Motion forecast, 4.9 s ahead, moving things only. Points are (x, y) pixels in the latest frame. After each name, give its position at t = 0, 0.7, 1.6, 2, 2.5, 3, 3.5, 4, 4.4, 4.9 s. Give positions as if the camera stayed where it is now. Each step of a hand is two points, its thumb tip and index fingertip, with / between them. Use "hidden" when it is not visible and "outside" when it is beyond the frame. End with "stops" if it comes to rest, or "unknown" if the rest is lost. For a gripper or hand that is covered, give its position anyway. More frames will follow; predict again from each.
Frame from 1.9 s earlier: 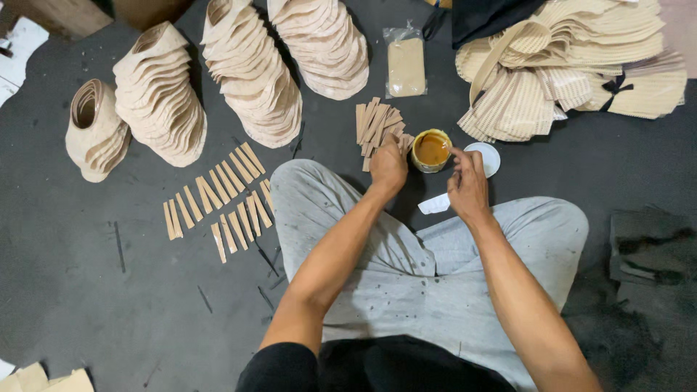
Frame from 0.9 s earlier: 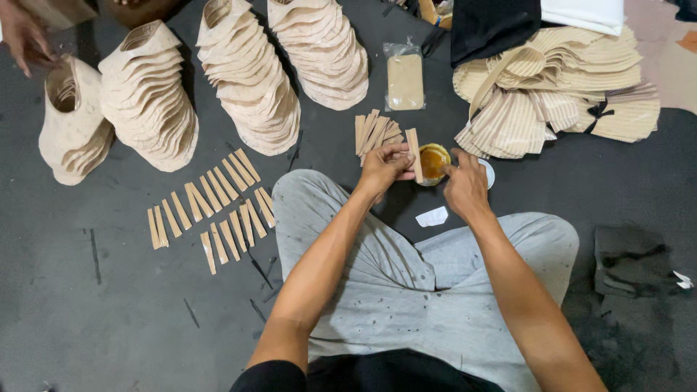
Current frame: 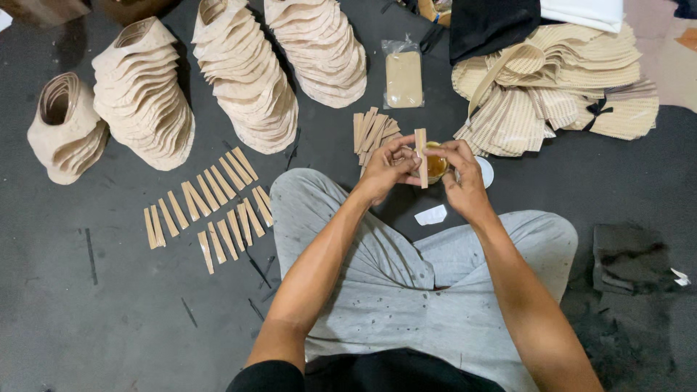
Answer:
tan tapered strip: (421, 158) (425, 164) (412, 149) (382, 133) (189, 228) (189, 260) stops
left hand: (417, 160)/(420, 139) (420, 167)/(423, 143) (406, 155)/(407, 137) (374, 135)/(370, 121) (187, 228)/(177, 221) (178, 253)/(179, 250) (260, 171)/(260, 151) (391, 157)/(389, 154) (393, 151)/(385, 150) (404, 169)/(407, 161)
right hand: (451, 177)/(427, 152) (456, 171)/(429, 136) (443, 188)/(417, 174) (446, 197)/(427, 176) (443, 193)/(436, 163) (447, 189)/(441, 163) (443, 188)/(437, 162) (444, 188)/(440, 162) (445, 191)/(440, 163) (450, 185)/(438, 159)

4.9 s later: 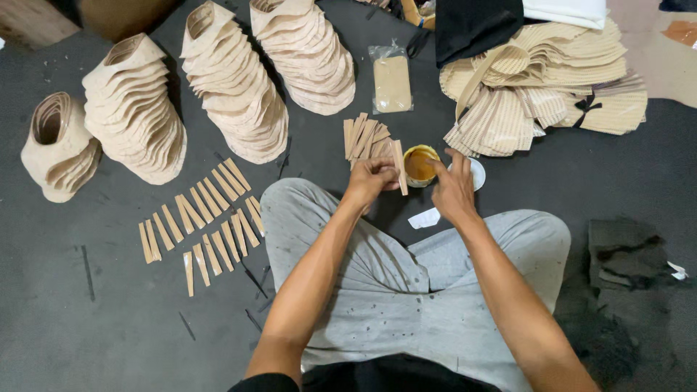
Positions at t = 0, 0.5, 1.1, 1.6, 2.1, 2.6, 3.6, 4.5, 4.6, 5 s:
tan tapered strip: (400, 167) (407, 159) (413, 166) (404, 152) (416, 170) (409, 160) (241, 161) (173, 283) stops
left hand: (396, 172)/(399, 164) (402, 166)/(404, 150) (407, 172)/(410, 147) (398, 159)/(399, 138) (410, 174)/(412, 146) (401, 162)/(403, 138) (234, 174)/(227, 162) (171, 277)/(166, 277) (166, 281)/(157, 287) (244, 192)/(240, 177)
right hand: (442, 186)/(430, 160) (445, 189)/(431, 177) (437, 172)/(415, 138) (445, 194)/(415, 176) (442, 171)/(414, 141) (440, 186)/(411, 172) (451, 195)/(437, 170) (451, 194)/(436, 168) (449, 194)/(436, 167) (445, 193)/(431, 166)

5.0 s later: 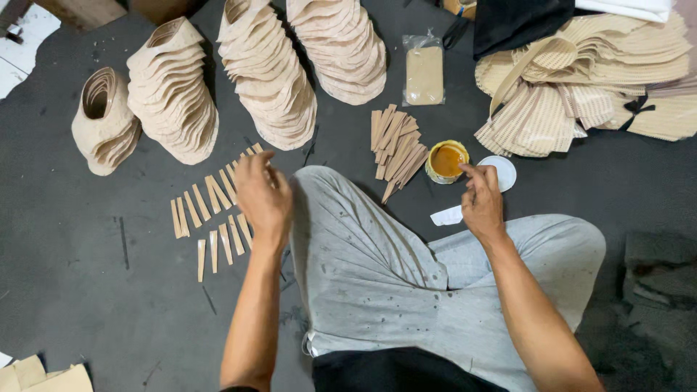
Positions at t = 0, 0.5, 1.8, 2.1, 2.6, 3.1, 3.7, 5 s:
tan tapered strip: hidden hidden (435, 164) (444, 163) (452, 157) (441, 144) (430, 162) (429, 149)
left hand: (272, 177)/(270, 162) (411, 157)/(409, 158) (440, 161)/(433, 150) (424, 159)/(413, 146) (409, 154)/(403, 150) (439, 150)/(439, 143) (426, 170)/(427, 154) (423, 159)/(424, 137)
right hand: (474, 192)/(461, 163) (471, 191)/(459, 163) (446, 188)/(460, 158) (460, 183)/(472, 158) (461, 180)/(476, 156) (464, 178)/(474, 156) (468, 181)/(451, 167) (464, 191)/(438, 173)

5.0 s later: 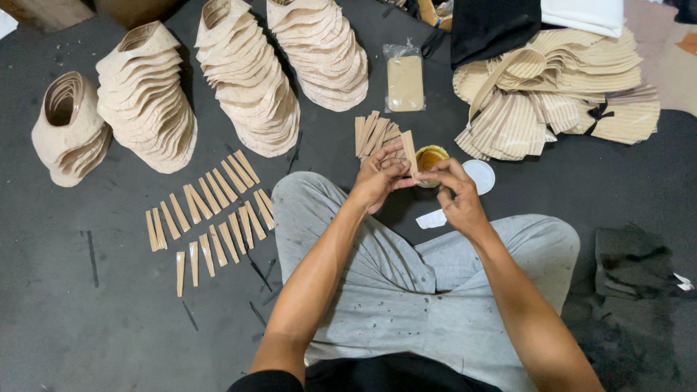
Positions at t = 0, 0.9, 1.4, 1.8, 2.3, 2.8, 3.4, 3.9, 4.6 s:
tan tapered strip: (411, 155) (416, 167) (409, 164) (378, 138) (161, 251) (165, 283) stops
left hand: (404, 165)/(405, 143) (407, 172)/(411, 153) (402, 169)/(402, 153) (369, 139)/(371, 129) (158, 251)/(152, 248) (155, 276)/(156, 274) (323, 150)/(324, 136) (384, 152)/(379, 150) (389, 164)/(384, 157)
right hand: (445, 194)/(420, 177) (447, 185)/(419, 167) (444, 193)/(416, 184) (448, 202)/(429, 180) (455, 198)/(439, 174) (459, 196)/(443, 176) (452, 196)/(439, 172) (446, 192)/(436, 168) (447, 189)/(438, 162)

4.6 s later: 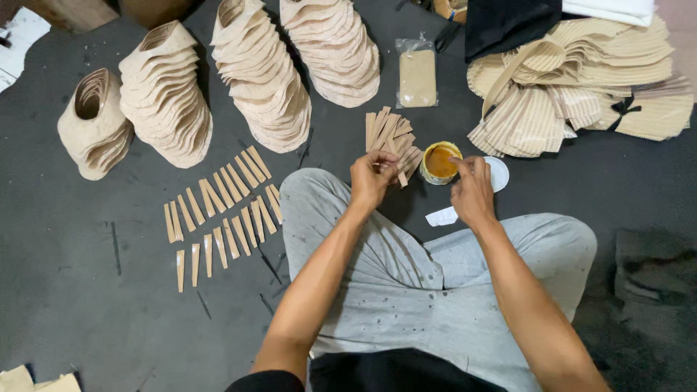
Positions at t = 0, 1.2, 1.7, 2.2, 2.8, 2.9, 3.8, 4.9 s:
tan tapered strip: (396, 164) (428, 160) (428, 157) (433, 163) (426, 157) (425, 158) (175, 196) hidden
left hand: (401, 161)/(396, 154) (425, 169)/(426, 143) (423, 162)/(425, 139) (426, 169)/(430, 142) (418, 158)/(423, 138) (417, 158)/(422, 139) (181, 196)/(177, 186) (159, 235)/(157, 219)
right hand: (460, 187)/(452, 158) (460, 171)/(447, 145) (460, 182)/(433, 160) (462, 174)/(435, 144) (454, 185)/(429, 169) (451, 183)/(427, 171) (474, 194)/(458, 169) (476, 187)/(463, 161)

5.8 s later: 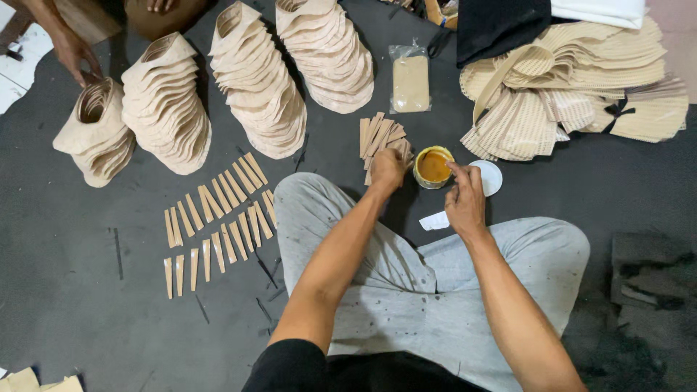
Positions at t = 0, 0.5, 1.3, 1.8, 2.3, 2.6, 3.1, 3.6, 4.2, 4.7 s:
tan tapered strip: hidden (411, 172) (426, 174) (427, 176) (426, 177) (424, 174) (414, 165) (421, 170) (430, 184) (430, 180)
left hand: (406, 158)/(403, 158) (404, 177)/(406, 167) (420, 178)/(424, 154) (420, 178)/(426, 153) (414, 171)/(425, 156) (414, 170)/(422, 157) (409, 165)/(413, 152) (414, 172)/(420, 154) (422, 182)/(430, 160) (422, 178)/(430, 156)
right hand: (457, 191)/(449, 161) (457, 188)/(438, 170) (451, 180)/(427, 146) (459, 182)/(430, 151) (456, 190)/(422, 171) (450, 195)/(421, 185) (445, 201)/(421, 198) (451, 197)/(421, 182) (467, 169)/(435, 144) (478, 174)/(454, 149)

